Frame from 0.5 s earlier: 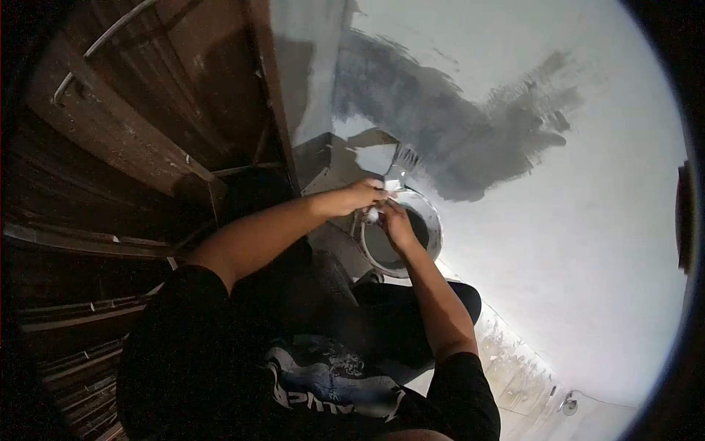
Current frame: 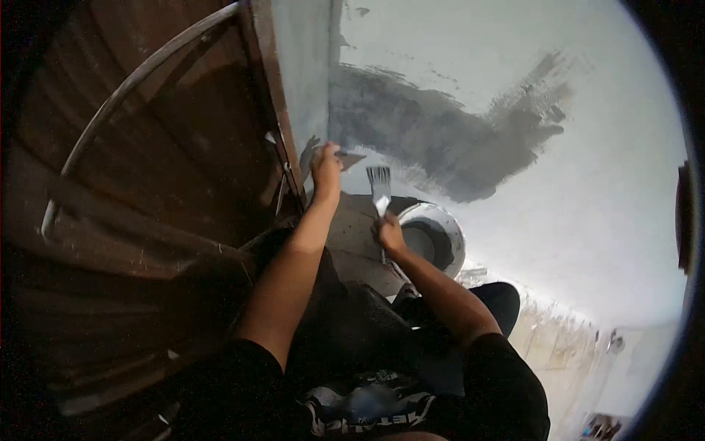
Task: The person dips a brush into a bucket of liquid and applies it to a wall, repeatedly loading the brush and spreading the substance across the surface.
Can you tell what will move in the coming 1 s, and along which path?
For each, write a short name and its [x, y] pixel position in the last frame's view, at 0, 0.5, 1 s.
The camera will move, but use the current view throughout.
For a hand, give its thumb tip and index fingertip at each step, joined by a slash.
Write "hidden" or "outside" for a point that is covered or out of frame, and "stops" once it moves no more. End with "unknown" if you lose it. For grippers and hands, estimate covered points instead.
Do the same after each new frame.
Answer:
paintbrush with white handle: [381, 201] [361, 186] [351, 197]
paint-stained cardboard piece: [339, 161] [332, 158] [314, 162]
left hand: [329, 147]/[338, 155] [312, 146]/[325, 151] [311, 148]/[318, 151]
right hand: [378, 216]/[376, 222] [360, 192]/[355, 203] [346, 206]/[348, 209]

